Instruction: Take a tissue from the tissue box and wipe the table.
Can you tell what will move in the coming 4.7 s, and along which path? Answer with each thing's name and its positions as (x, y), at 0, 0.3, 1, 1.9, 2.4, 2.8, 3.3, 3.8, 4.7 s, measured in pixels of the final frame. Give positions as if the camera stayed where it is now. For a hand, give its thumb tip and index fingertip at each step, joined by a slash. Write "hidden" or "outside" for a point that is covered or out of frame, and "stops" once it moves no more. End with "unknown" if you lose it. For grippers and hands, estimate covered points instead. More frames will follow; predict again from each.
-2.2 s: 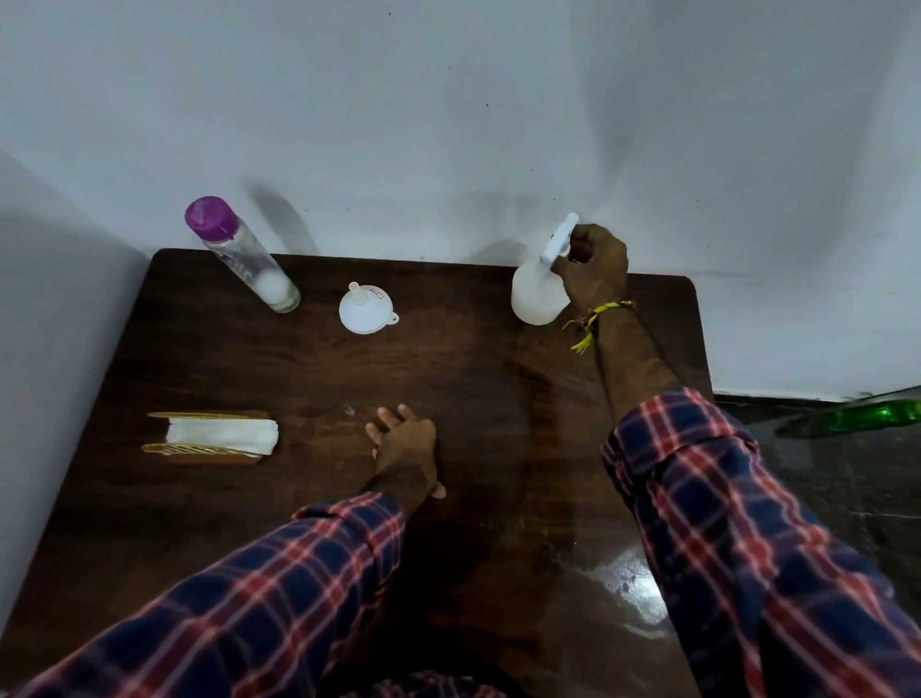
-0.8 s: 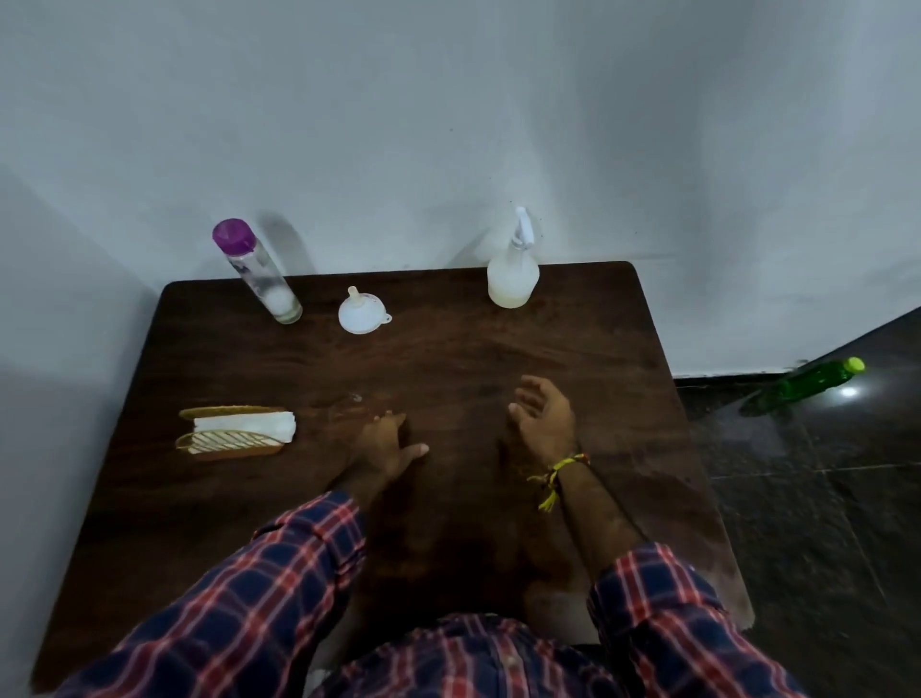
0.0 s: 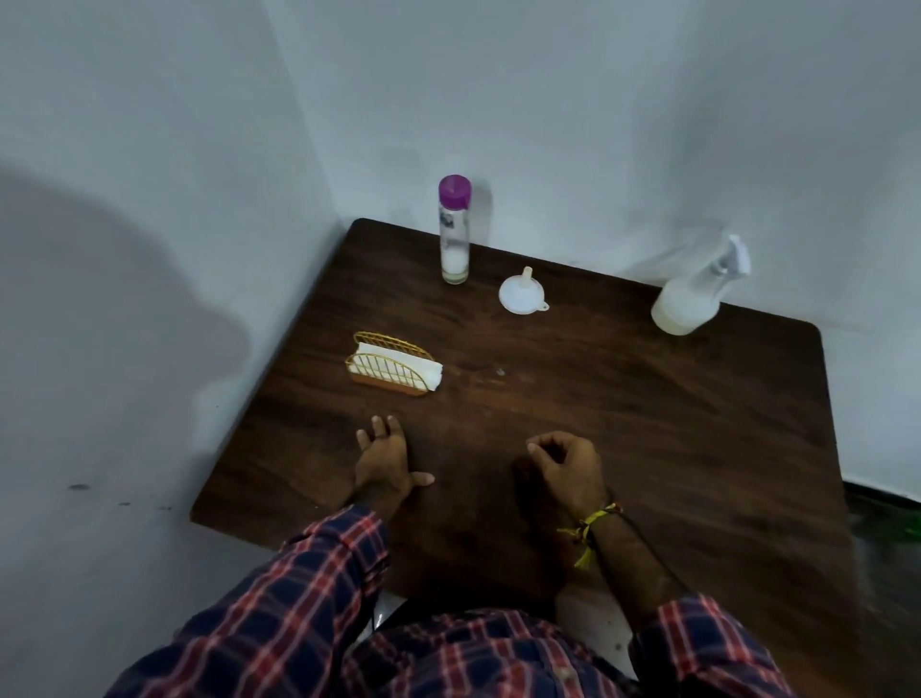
white paper tissue: (399, 364) (399, 364) (395, 363) (383, 354) (407, 364) (404, 364) (389, 356) (392, 351) (496, 391)
left hand: (432, 480)/(386, 416) (428, 483)/(387, 411) (425, 482)/(388, 409) (424, 480)/(389, 409) (424, 482)/(386, 408) (426, 483)/(387, 409) (424, 484)/(388, 409) (424, 484)/(387, 408) (466, 386)/(468, 381)
right hand: (530, 446)/(527, 446) (487, 422)/(485, 421) (430, 366)/(432, 364) (412, 349)/(408, 338) (448, 371)/(453, 369) (437, 374)/(441, 367) (408, 350)/(408, 347) (398, 329)/(392, 324) (551, 366)/(535, 363)

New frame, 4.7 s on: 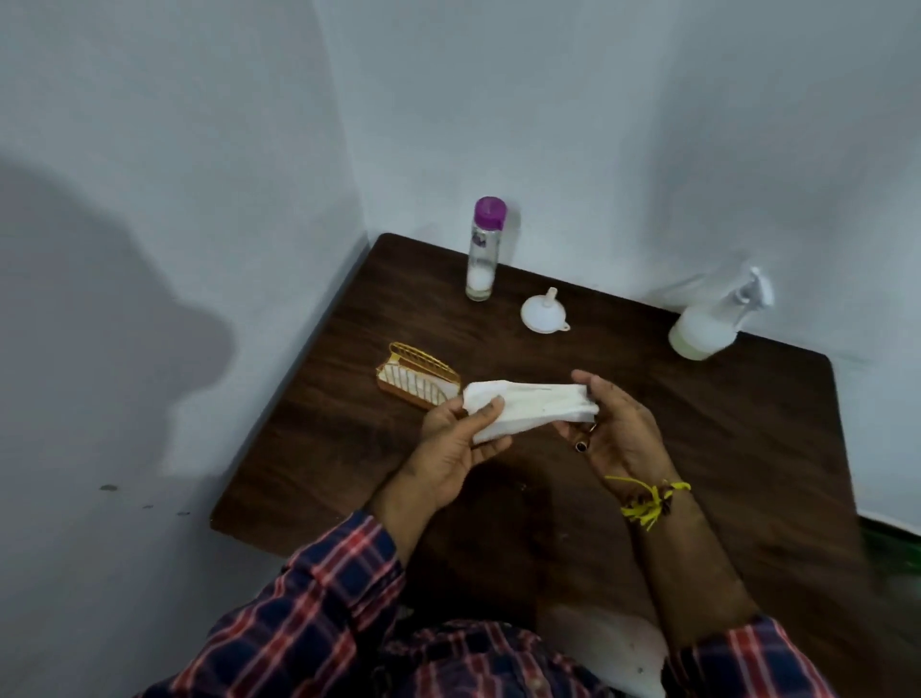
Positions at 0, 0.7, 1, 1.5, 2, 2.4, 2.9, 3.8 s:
white paper tissue: (528, 406) (621, 475) (618, 477) (565, 445) (546, 384) (528, 397) (527, 412) (530, 442)
left hand: (501, 400)/(501, 395) (591, 458)/(585, 448) (585, 466)/(573, 449) (535, 436)/(527, 420) (478, 447)/(478, 434) (455, 462)/(449, 439) (454, 474)/(444, 464) (449, 473)/(448, 439)
right hand: (583, 383)/(568, 379) (666, 474)/(663, 469) (662, 482)/(669, 473) (605, 455)/(610, 446) (540, 409)/(543, 382) (503, 430)/(513, 407) (512, 452)/(512, 429) (504, 470)/(513, 448)

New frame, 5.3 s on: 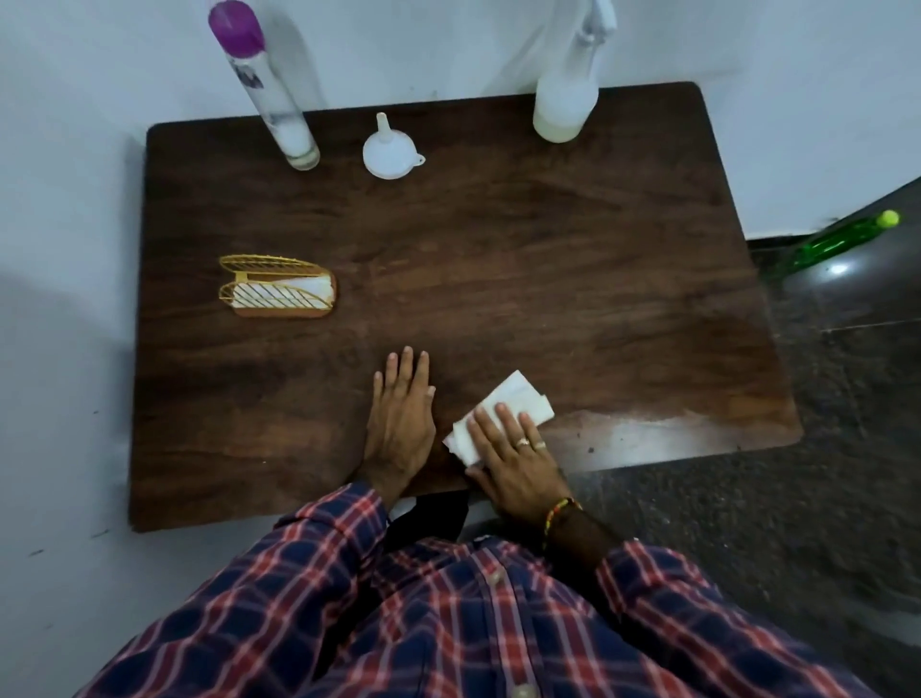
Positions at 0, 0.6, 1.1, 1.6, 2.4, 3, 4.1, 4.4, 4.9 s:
white paper tissue: (498, 416) (536, 322) (524, 237) (553, 202) (616, 310) (633, 369) (500, 331) (510, 280) (464, 297)
left hand: (427, 385)/(419, 354) (434, 331)/(421, 298) (432, 318)/(422, 302) (453, 310)/(440, 308) (460, 341)/(442, 305) (518, 376)/(514, 339) (447, 371)/(426, 341) (411, 351)/(392, 322) (409, 340)/(398, 310)
right hand: (475, 467)/(481, 427) (511, 351)/(516, 322) (494, 258)/(502, 231) (519, 216)/(535, 195) (582, 332)/(593, 310) (592, 393)/(608, 365) (489, 381)/(483, 351) (482, 312)/(489, 287) (495, 279)/(502, 269)

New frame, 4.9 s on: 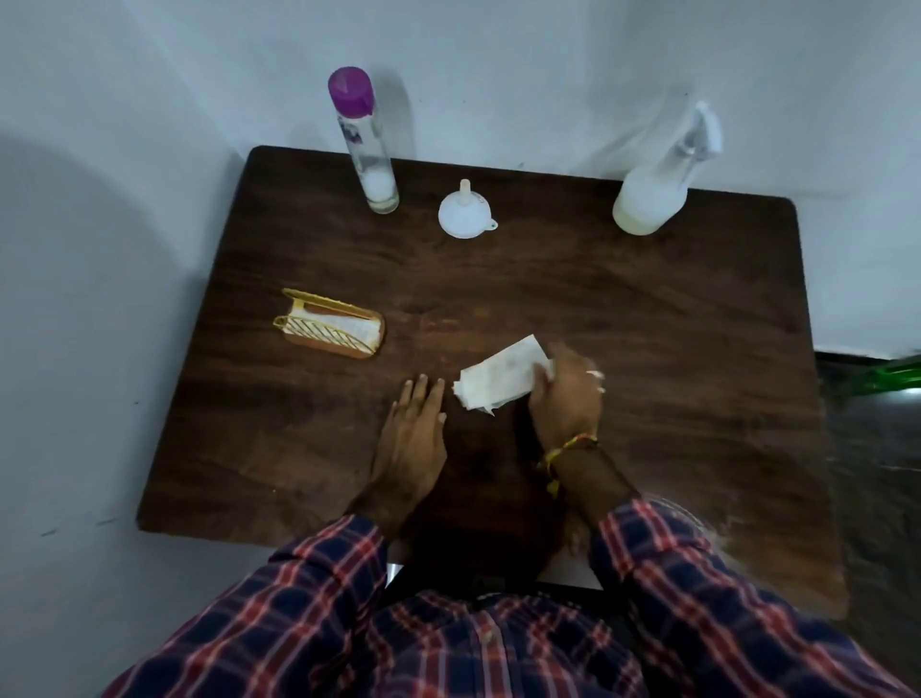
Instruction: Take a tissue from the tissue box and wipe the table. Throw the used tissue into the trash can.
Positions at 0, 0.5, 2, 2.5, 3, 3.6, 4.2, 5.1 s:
white paper tissue: (502, 376) (497, 375) (816, 385) (799, 384) (784, 384) hidden hidden hidden
left hand: (438, 409)/(435, 374) (441, 410)/(431, 372) (829, 393)/(818, 367) (825, 388)/(816, 366) (834, 395)/(824, 377) (785, 469)/(759, 429) (512, 431)/(496, 395) (457, 418)/(454, 383)
right hand: (538, 366)/(548, 355) (531, 363)/(535, 357) (845, 394)/(840, 393) unknown

